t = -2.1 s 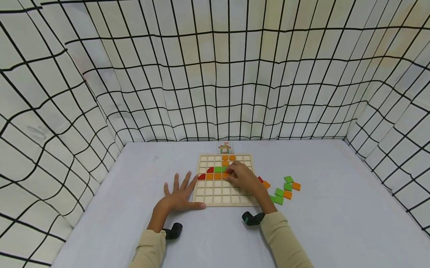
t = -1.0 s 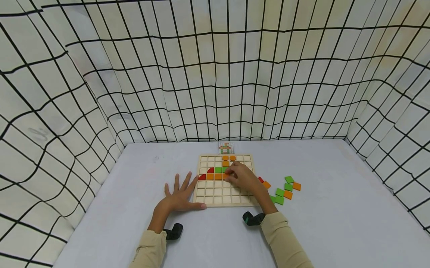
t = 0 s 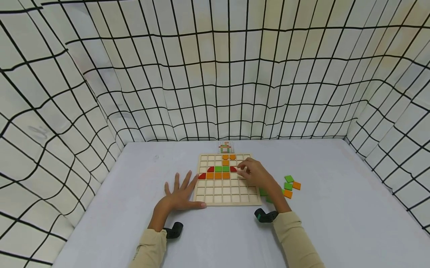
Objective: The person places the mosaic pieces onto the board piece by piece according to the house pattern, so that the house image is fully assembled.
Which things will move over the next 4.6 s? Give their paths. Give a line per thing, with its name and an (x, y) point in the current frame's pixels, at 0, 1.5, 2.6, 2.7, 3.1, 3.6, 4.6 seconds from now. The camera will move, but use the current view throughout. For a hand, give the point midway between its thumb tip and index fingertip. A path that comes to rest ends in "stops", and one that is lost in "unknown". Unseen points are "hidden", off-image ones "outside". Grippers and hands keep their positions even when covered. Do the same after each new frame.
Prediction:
orange square tile: (267, 184) (267, 184) (269, 178) (269, 177) (263, 175) (249, 173) (235, 175)
right hand: (229, 170) (255, 178) (260, 178) (260, 178) (253, 175) (239, 174) (226, 175)

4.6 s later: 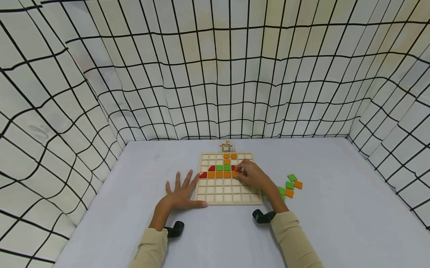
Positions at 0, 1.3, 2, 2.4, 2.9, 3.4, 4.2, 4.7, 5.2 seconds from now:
right hand: (227, 174) (227, 174) (233, 173) (244, 172) (250, 177) (253, 175) stops

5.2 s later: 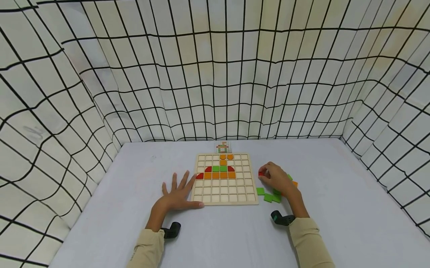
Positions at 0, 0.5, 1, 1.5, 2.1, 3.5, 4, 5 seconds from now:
red quarter-circle tile: (261, 173) (255, 172) (244, 172) (239, 174) stops
right hand: (250, 174) (244, 173) (233, 174) (229, 175) (229, 175) (230, 175) (235, 173) (266, 173)

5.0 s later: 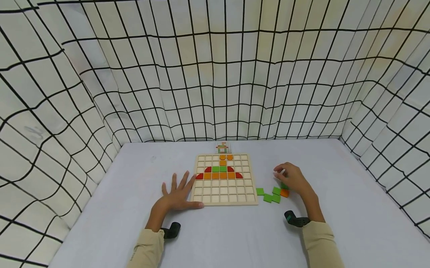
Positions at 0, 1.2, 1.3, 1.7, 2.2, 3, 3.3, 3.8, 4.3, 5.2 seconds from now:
green square tile: hidden (286, 176) (286, 176) (276, 175) (256, 173) (225, 178) (215, 180) (208, 182) stops
right hand: (266, 173) (277, 176) (275, 176) (267, 175) (246, 174) (216, 179) (205, 181) (199, 182) stops

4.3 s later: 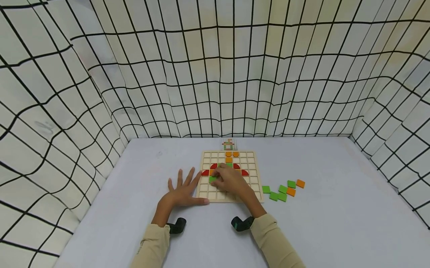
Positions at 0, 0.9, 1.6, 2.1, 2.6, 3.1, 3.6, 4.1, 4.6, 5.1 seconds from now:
right hand: (204, 180) (204, 180) (207, 178) (217, 174) (234, 171) (248, 175) (256, 186) (257, 185) (258, 182) (258, 182)

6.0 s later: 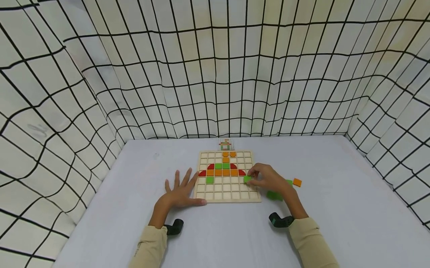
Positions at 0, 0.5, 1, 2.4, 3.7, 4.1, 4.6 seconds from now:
green square tile: (248, 179) (238, 179) stops
right hand: (239, 179) (230, 179) (226, 179) (226, 180) (246, 176) (255, 182) (261, 194)

